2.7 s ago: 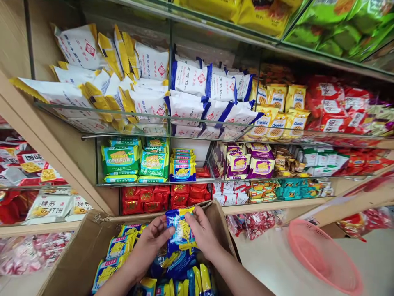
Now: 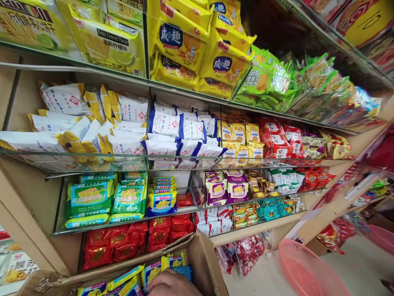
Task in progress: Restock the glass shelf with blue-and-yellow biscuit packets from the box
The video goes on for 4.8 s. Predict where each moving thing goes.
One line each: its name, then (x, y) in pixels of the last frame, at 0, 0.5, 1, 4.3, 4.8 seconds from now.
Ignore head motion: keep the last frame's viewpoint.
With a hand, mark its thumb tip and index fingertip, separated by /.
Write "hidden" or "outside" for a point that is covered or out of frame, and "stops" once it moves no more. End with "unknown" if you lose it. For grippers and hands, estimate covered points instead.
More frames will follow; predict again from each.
blue-and-yellow biscuit packet: hidden hidden outside (184, 185) (184, 185)

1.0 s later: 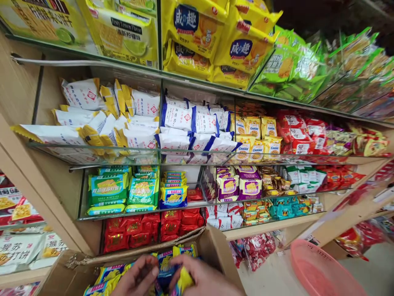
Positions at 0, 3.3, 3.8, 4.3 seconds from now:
blue-and-yellow biscuit packet: (180, 280) (194, 178) stops
right hand: outside/(169, 263) (174, 286)/(173, 285) outside (168, 288)/(163, 275)

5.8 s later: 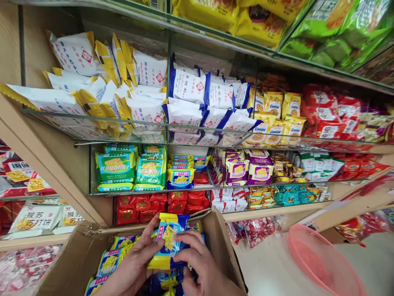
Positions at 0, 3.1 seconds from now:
blue-and-yellow biscuit packet: (169, 241) (203, 164)
left hand: (163, 236)/(159, 217) (165, 232)/(160, 230)
right hand: (189, 269)/(176, 258) (179, 248)/(184, 229)

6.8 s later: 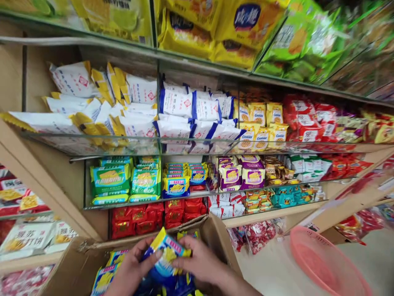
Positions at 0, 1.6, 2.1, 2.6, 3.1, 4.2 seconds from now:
blue-and-yellow biscuit packet: (166, 257) (193, 179) (197, 179) stops
blue-and-yellow biscuit packet: hidden hidden hidden (173, 276) (175, 252) (174, 263)
right hand: (172, 266)/(173, 251) (201, 174)/(197, 170) (191, 191)/(189, 189) (177, 284)/(175, 255) (188, 242)/(195, 248) (183, 255)/(185, 234)

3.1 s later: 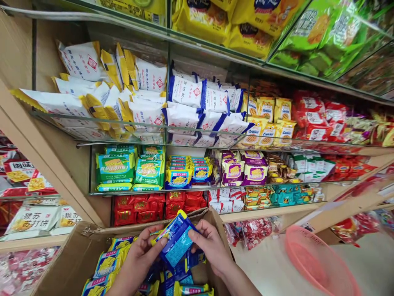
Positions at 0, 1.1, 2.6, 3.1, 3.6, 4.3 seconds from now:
blue-and-yellow biscuit packet: (176, 239) (175, 249) (198, 174) (202, 177) stops
right hand: (189, 231)/(195, 237) (185, 243)/(187, 224) (204, 170)/(202, 170) (182, 211)/(184, 210) (168, 293)/(167, 266) (187, 225)/(186, 229)

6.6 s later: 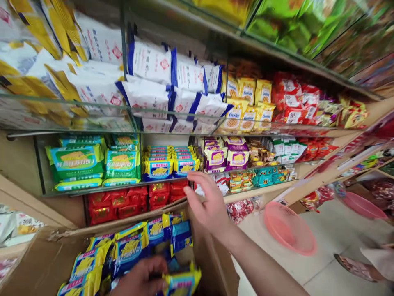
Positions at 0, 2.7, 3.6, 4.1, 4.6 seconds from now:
blue-and-yellow biscuit packet: (181, 282) hidden hidden (153, 150) (153, 150)
blue-and-yellow biscuit packet: hidden (157, 254) (173, 182) (175, 145) hidden
right hand: (184, 199)/(182, 188) (163, 244)/(164, 217) (180, 178)/(180, 181) (159, 145)/(162, 145) (154, 161)/(157, 149)

